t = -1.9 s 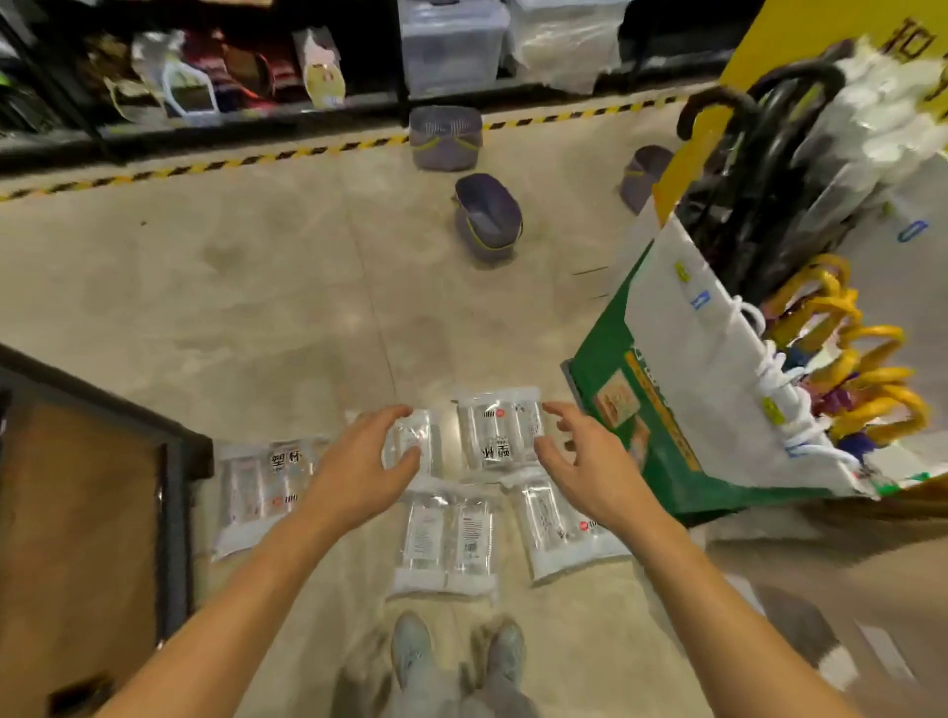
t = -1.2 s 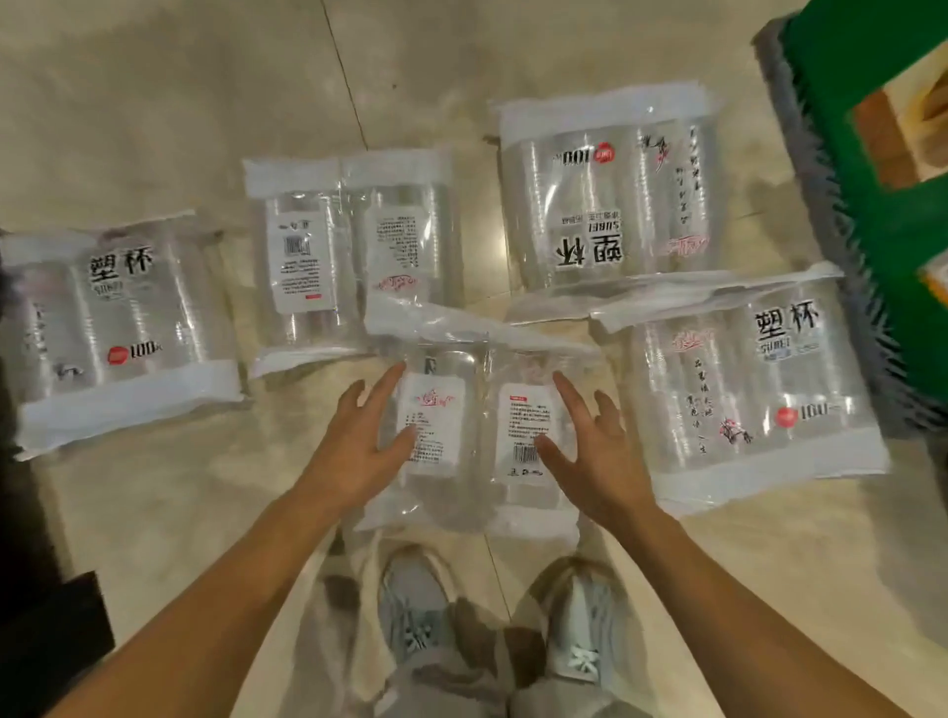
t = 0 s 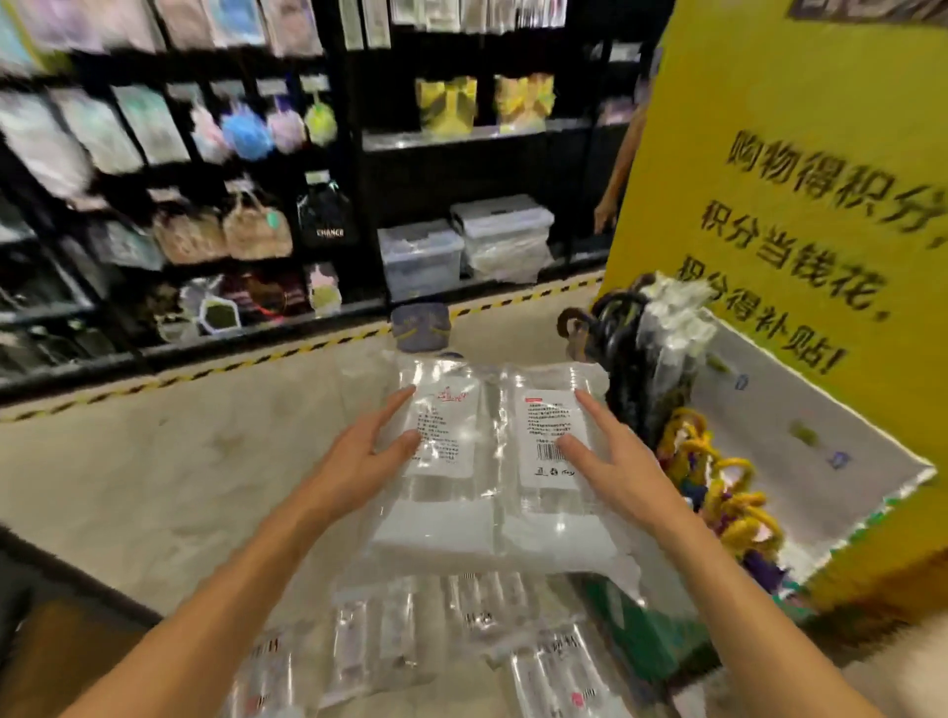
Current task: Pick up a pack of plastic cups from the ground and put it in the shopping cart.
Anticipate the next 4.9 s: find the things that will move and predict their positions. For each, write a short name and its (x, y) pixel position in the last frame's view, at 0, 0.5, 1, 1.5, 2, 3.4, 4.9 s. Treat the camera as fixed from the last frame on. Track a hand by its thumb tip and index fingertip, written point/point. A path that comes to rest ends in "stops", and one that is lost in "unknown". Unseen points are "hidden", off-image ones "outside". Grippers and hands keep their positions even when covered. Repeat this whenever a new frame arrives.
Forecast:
clear pack of plastic cups: (496, 466) (736, 429) hidden hidden hidden hidden hidden
left hand: (424, 426)/(418, 377) (626, 300)/(625, 233) unknown
right hand: (561, 433)/(579, 384) (932, 376)/outside unknown

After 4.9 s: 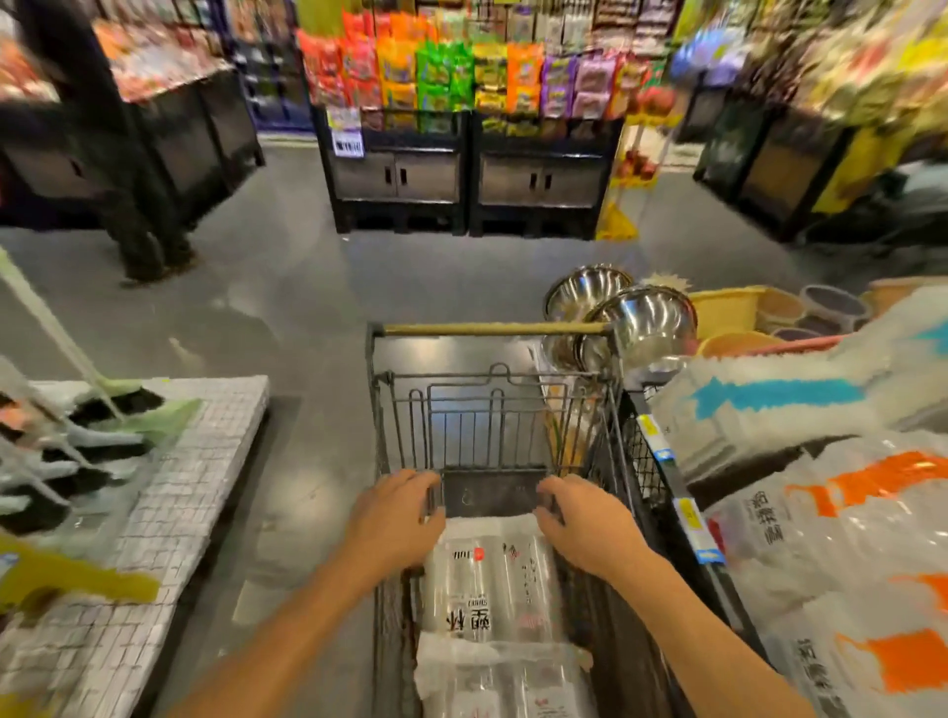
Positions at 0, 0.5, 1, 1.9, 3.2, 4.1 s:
left hand: (444, 506)/(440, 473) (226, 534)/(212, 499) unknown
right hand: (537, 509)/(538, 489) (406, 433)/(395, 395) unknown

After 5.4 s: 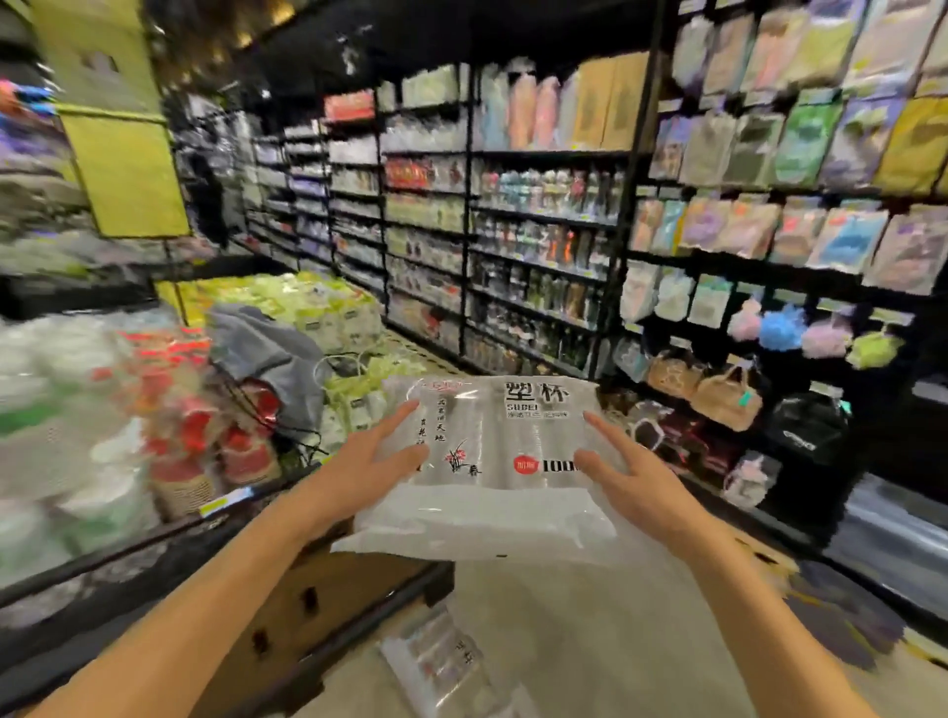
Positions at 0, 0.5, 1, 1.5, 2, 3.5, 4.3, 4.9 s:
clear pack of plastic cups: (489, 462) (57, 551) outside hidden hidden hidden hidden hidden
left hand: (428, 441)/(418, 392) outside unknown
right hand: (567, 444)/(577, 401) (137, 475)/(146, 425) outside unknown

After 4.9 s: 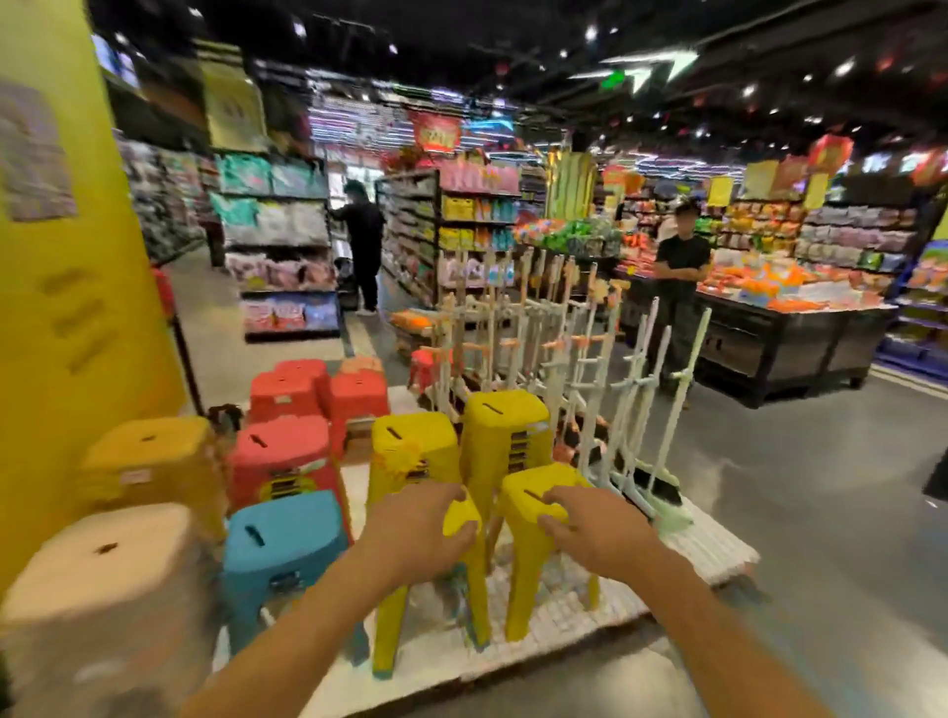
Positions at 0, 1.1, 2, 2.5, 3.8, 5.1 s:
right hand: (536, 513)/(541, 494) outside unknown

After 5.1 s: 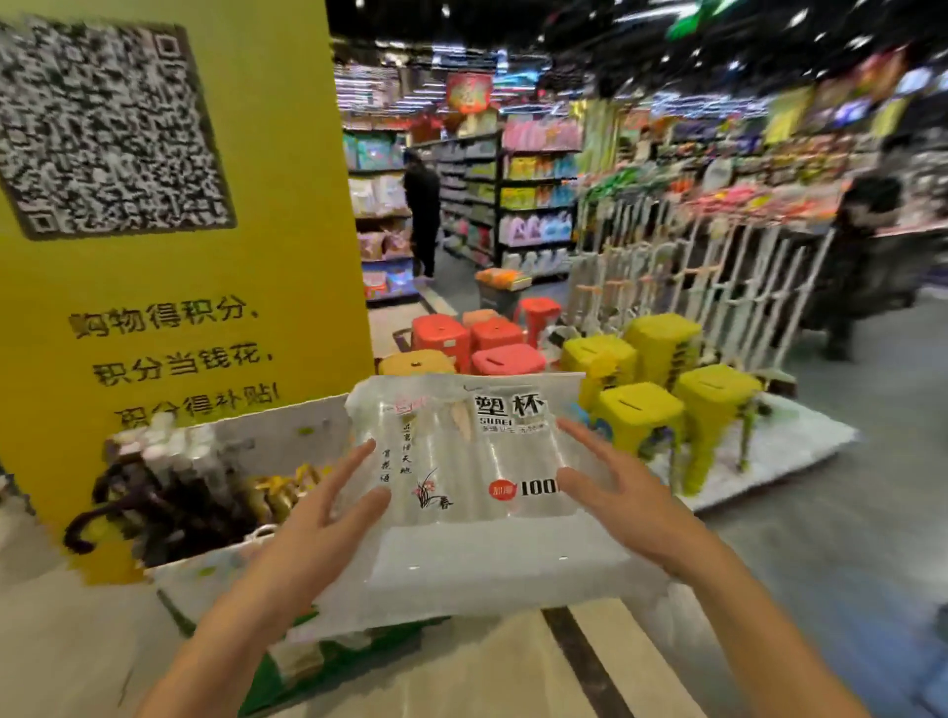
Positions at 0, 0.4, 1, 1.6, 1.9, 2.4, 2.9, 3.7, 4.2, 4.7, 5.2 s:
clear pack of plastic cups: (471, 496) (851, 495) outside outside outside outside outside outside outside hidden hidden
left hand: (400, 478)/(389, 426) (782, 451)/(768, 406) outside outside outside outside outside outside outside (829, 395)/(798, 388) (617, 505)/(581, 506)
right hand: (565, 467)/(563, 417) outside outside outside outside outside outside outside outside (848, 363)/(826, 355) (604, 435)/(579, 432)

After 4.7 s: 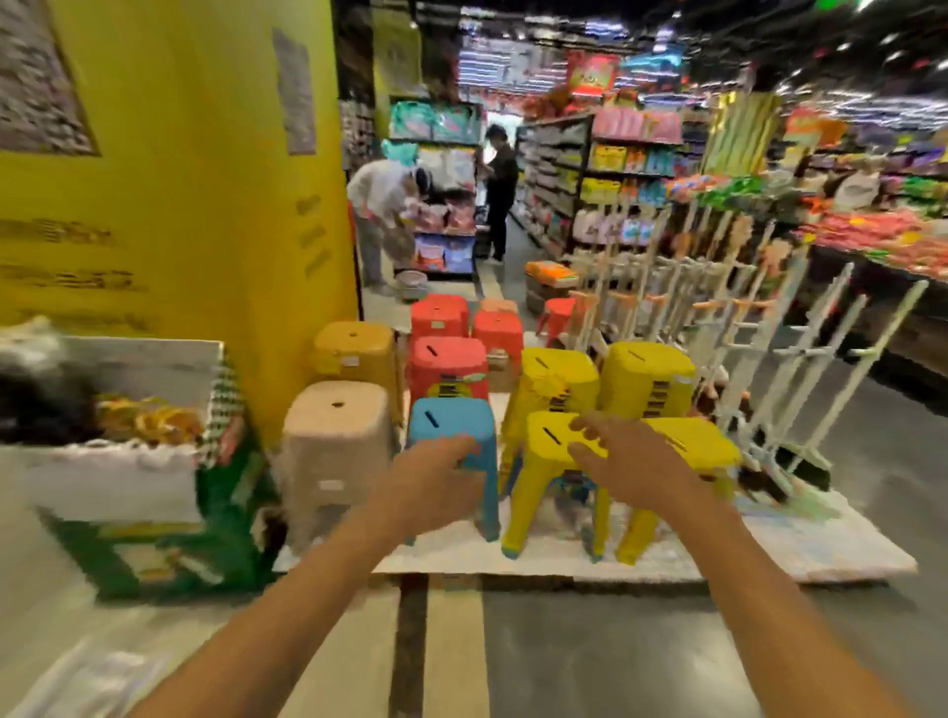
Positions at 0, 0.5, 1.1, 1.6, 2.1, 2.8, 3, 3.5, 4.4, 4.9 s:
left hand: (482, 479)/(476, 457) (14, 518)/outside outside outside outside outside outside outside outside outside
right hand: (562, 444)/(562, 425) (152, 438)/(150, 427) outside outside outside outside outside outside outside outside

